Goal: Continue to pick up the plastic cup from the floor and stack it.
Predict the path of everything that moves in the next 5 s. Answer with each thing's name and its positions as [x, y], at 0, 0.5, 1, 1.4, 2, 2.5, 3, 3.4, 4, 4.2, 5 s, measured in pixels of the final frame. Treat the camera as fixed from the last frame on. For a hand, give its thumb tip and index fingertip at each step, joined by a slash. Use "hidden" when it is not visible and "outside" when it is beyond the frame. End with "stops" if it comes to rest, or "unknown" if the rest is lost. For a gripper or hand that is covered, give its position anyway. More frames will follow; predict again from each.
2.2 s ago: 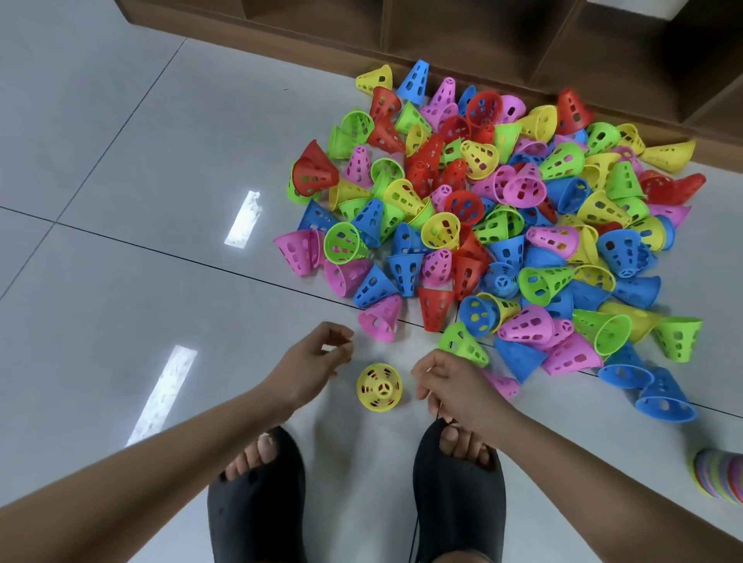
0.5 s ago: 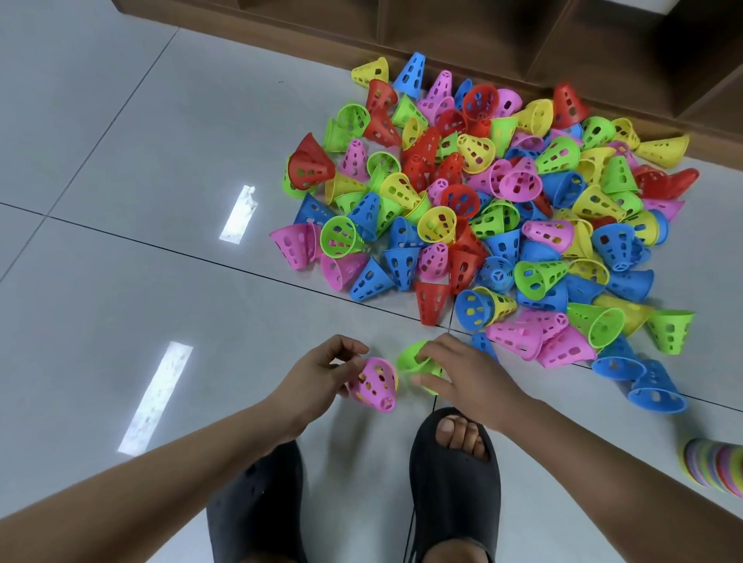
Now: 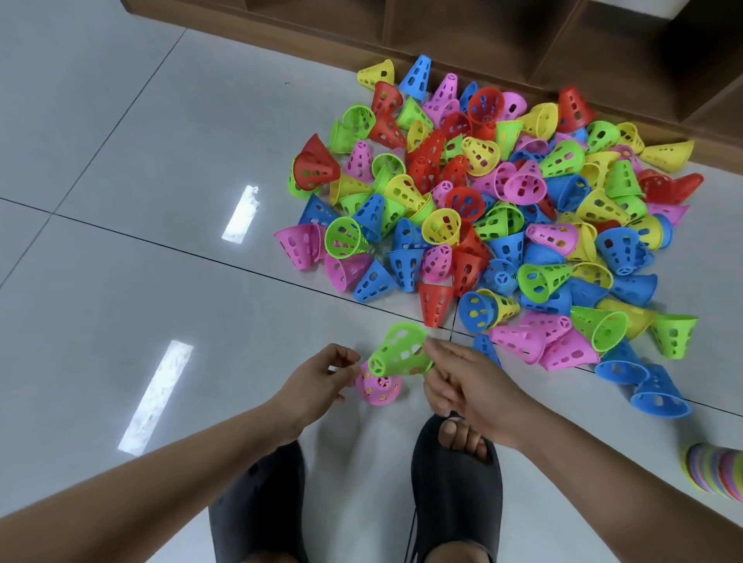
green plastic cup: [401, 351] [386, 382] [381, 381] [381, 381] [381, 381] hidden hidden hidden hidden hidden hidden
green plastic cup: [345, 238] [345, 238] [345, 238] [347, 236] [383, 316] [384, 380] [369, 380] hidden hidden hidden hidden
pink plastic cup: [514, 392] [514, 392] [508, 410] [506, 417] [501, 406] [465, 401] [404, 389] [384, 386] stops
pink plastic cup: [346, 272] [346, 272] [346, 272] [346, 272] [346, 272] [346, 272] [346, 272] [346, 272] [346, 272] [358, 276] [388, 362]
blue plastic cup: [486, 348] [486, 348] [486, 348] [486, 348] [486, 348] [486, 348] [486, 348] [486, 348] [486, 348] [473, 355] [450, 336]
left hand: [356, 368]/[359, 363] [347, 326]/[352, 323] [354, 273]/[361, 259] [349, 280]/[354, 253] [355, 310]/[358, 307] [358, 364]/[370, 362] [357, 361]/[364, 356] [352, 350]/[357, 348] [355, 292]/[358, 267] [349, 291]/[355, 273] [363, 342]/[367, 343]
right hand: [425, 341]/[429, 368] [404, 367]/[407, 385] [453, 381]/[450, 378] [483, 426]/[477, 404] [493, 421]/[483, 386] [485, 388]/[492, 401] [422, 372]/[429, 403] [439, 370]/[433, 370] [464, 387]/[455, 373] [459, 380]/[453, 373] [476, 333]/[476, 335]

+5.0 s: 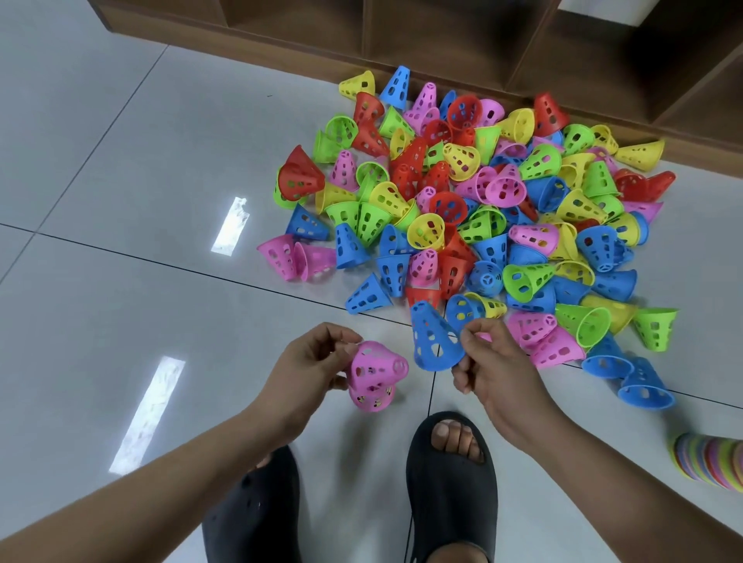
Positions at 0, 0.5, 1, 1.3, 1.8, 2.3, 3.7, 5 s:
pink plastic cup: [377, 367] [365, 399] hidden hidden hidden hidden hidden hidden
blue plastic cup: [434, 338] [382, 376] [372, 387] [372, 387] [372, 387] [372, 387] hidden hidden
pink plastic cup: [316, 261] [316, 261] [316, 261] [315, 259] [321, 277] [383, 341] hidden hidden
red plastic cup: [424, 298] [424, 298] [424, 298] [421, 307] [419, 332] [438, 335] [372, 389] [372, 389]
pink plastic cup: [280, 255] [280, 255] [280, 255] [280, 255] [280, 255] [280, 255] [280, 255] [322, 299]
blue plastic cup: [368, 296] [368, 296] [368, 296] [368, 296] [368, 296] [368, 296] [368, 296] [379, 352]
left hand: [352, 349]/[356, 349] [347, 371]/[357, 368] [331, 315]/[336, 308] [316, 286]/[317, 268] [313, 291]/[315, 274] [351, 327]/[360, 319] [325, 295]/[330, 289] [299, 305]/[312, 298]
right hand: [462, 335]/[463, 336] [410, 360]/[404, 361] [428, 324]/[423, 321] [439, 314]/[431, 298] [439, 339]/[436, 336] [457, 331]/[462, 328] [397, 319]/[388, 313] [405, 344]/[398, 340]

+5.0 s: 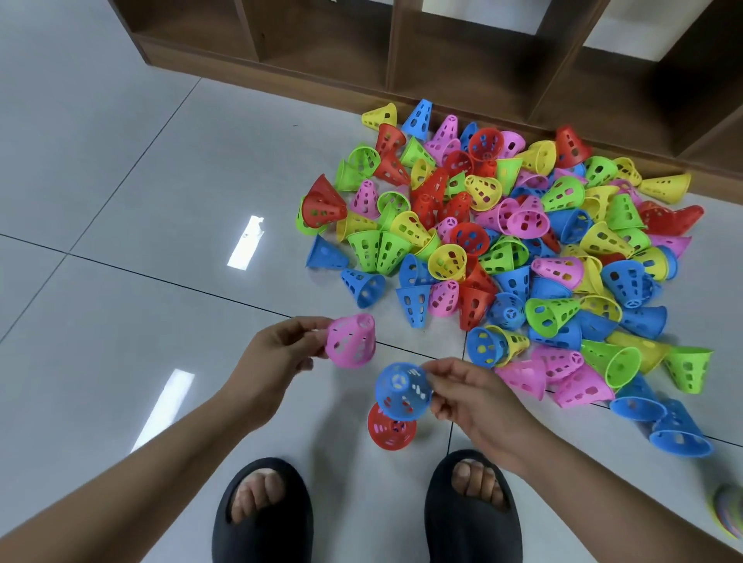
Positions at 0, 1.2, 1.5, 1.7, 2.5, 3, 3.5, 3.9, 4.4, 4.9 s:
pink plastic cup: [351, 340] [382, 384] [380, 365] [380, 365] [380, 365] [380, 365] [380, 365] hidden hidden hidden
blue plastic cup: [363, 287] [363, 287] [363, 287] [363, 287] [365, 310] [345, 315] [385, 344] [386, 355] [386, 333] [382, 323]
blue plastic cup: [414, 304] [414, 304] [414, 304] [414, 304] [419, 335] [411, 331] [397, 380] [379, 404] [369, 380] [381, 370]
left hand: [321, 337]/[334, 330] [353, 384]/[356, 378] [352, 345]/[357, 337] [361, 316]/[363, 289] [344, 309]/[347, 300] [318, 305]/[321, 296] [362, 325]/[374, 323] [362, 333]/[374, 333] [358, 316]/[368, 315] [354, 311]/[364, 307]
right hand: [427, 381]/[420, 376] [402, 390]/[397, 384] [412, 360]/[405, 352] [415, 326]/[412, 305] [429, 327]/[434, 329] [439, 327]/[432, 338] [418, 370]/[413, 381] [404, 376]/[394, 380] [407, 366]/[393, 370] [428, 359]/[420, 357]

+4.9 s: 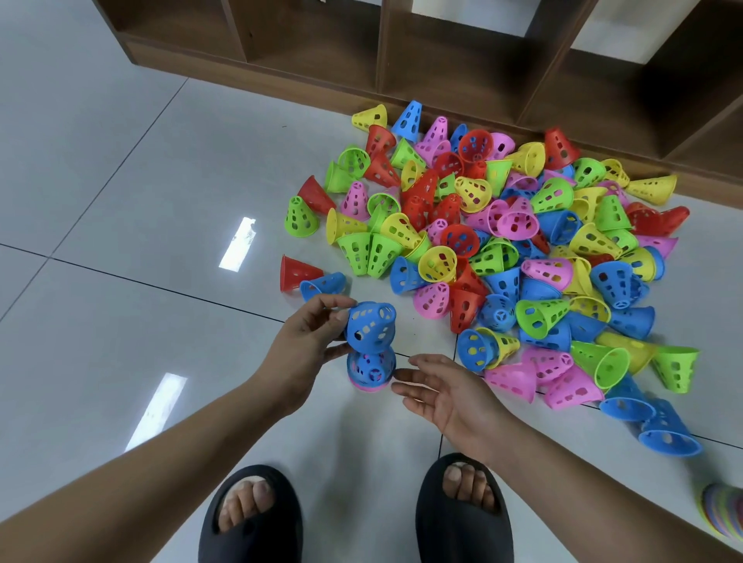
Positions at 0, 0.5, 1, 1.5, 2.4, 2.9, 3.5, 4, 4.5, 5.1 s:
blue plastic cup: [370, 327] [376, 355] [371, 367] [371, 367] hidden hidden hidden hidden hidden hidden
blue plastic cup: [323, 287] [323, 287] [323, 287] [325, 291] [348, 319] [375, 352] [377, 364] [377, 364] [377, 364] hidden
blue plastic cup: [476, 349] [476, 349] [474, 350] [452, 333] [375, 365] [371, 380] hidden hidden hidden hidden
yellow plastic cup: [504, 346] [504, 346] [504, 346] [504, 346] [504, 346] [504, 346] [492, 346] [468, 317] [382, 316] [378, 359]
red plastic cup: [297, 273] [297, 273] [297, 273] [297, 273] [297, 273] [297, 273] [297, 273] [330, 213] [332, 213] [355, 221]
left hand: [342, 315]/[353, 310] [350, 333]/[361, 333] [338, 342]/[344, 338] [332, 312]/[330, 286] [322, 304]/[336, 296] [350, 337]/[359, 338] [329, 325]/[337, 320] [309, 247]/[309, 235] [310, 266]/[314, 247] [320, 275]/[325, 262]
right hand: [418, 363]/[410, 360] [430, 367]/[422, 361] [511, 383]/[486, 353] [461, 355]/[462, 347] [404, 360]/[407, 379] [411, 371]/[406, 378] [515, 362]/[495, 344] [465, 342]/[471, 338] [403, 326]/[407, 340] [412, 351]/[410, 359]

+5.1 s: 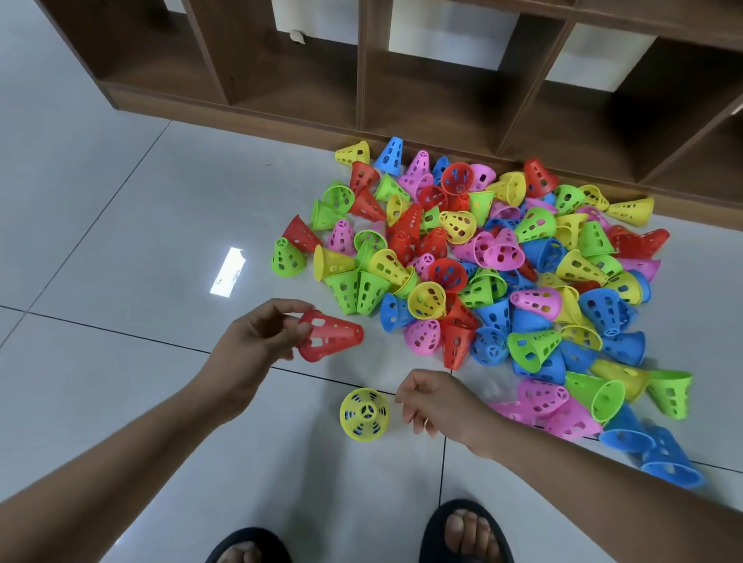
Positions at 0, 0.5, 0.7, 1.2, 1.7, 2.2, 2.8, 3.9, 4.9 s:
red plastic cup: [327, 335] [372, 398] [374, 398] [363, 423] hidden hidden hidden hidden hidden
pink plastic cup: [423, 337] [422, 337] [422, 341] [403, 359] [369, 412] [367, 414] [367, 414] hidden hidden
green plastic cup: [287, 258] [287, 258] [287, 258] [287, 258] [287, 258] [288, 259] [284, 304] [367, 416] [364, 420]
red plastic cup: [456, 345] [456, 345] [456, 345] [456, 345] [456, 345] [456, 345] [456, 345] [456, 345] [428, 383]
left hand: [306, 327]/[311, 312] [344, 374]/[358, 360] [345, 370]/[359, 358] [348, 392]/[356, 384] [319, 353]/[325, 348] [284, 269]/[284, 241] [282, 308]/[284, 288] [357, 426]/[370, 392] [343, 313]/[345, 292]
right hand: [405, 396]/[403, 405] [437, 342]/[435, 322] [432, 341]/[429, 324] [421, 351]/[427, 339] [381, 417]/[387, 391] [432, 337]/[425, 324] [454, 330]/[443, 322] [402, 398]/[398, 401] [435, 367]/[429, 364]

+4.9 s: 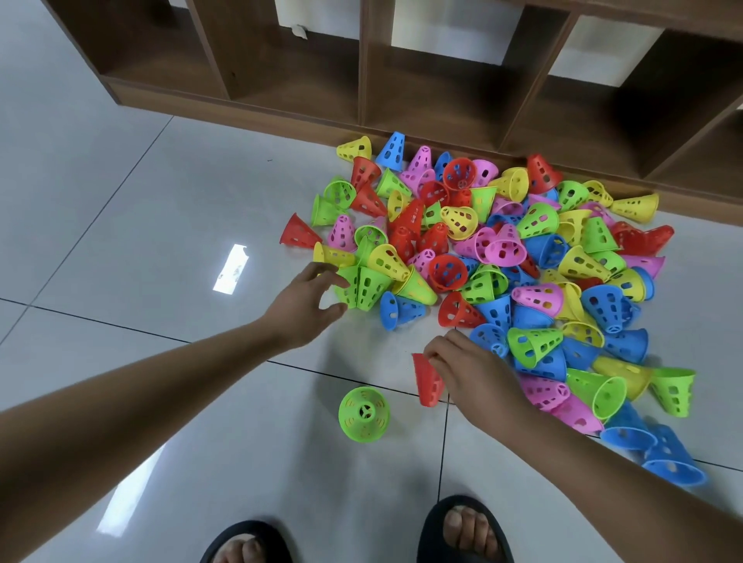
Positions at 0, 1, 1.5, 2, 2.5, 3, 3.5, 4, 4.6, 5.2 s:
red plastic cup: [427, 378] [366, 414] [362, 433] hidden hidden hidden hidden hidden hidden hidden
green plastic cup: [347, 286] [347, 325] [372, 406] [361, 413] [361, 413] [361, 413] [361, 413] [361, 413] hidden hidden
yellow plastic cup: [332, 255] [332, 255] [332, 255] [332, 255] [332, 255] [333, 258] [350, 314] [365, 382] hidden hidden
blue plastic cup: [399, 311] [399, 311] [399, 311] [399, 311] [399, 311] [413, 310] [409, 315] [426, 319] [366, 411] [355, 409]
left hand: [343, 308]/[345, 287] [328, 317]/[331, 306] [353, 383]/[363, 375] [333, 393]/[340, 378] [320, 310]/[323, 297] [337, 297]/[331, 264] [324, 318]/[328, 310] [333, 365]/[350, 357] [337, 397]/[343, 375] [322, 389]/[341, 400]
right hand: [435, 362]/[429, 359] [394, 400]/[387, 398] [398, 425]/[396, 416] [392, 423]/[387, 406] [420, 341]/[402, 315] [442, 345]/[417, 321] [425, 335]/[424, 325] [463, 326]/[460, 343] [395, 401]/[398, 421] [382, 397]/[366, 399]

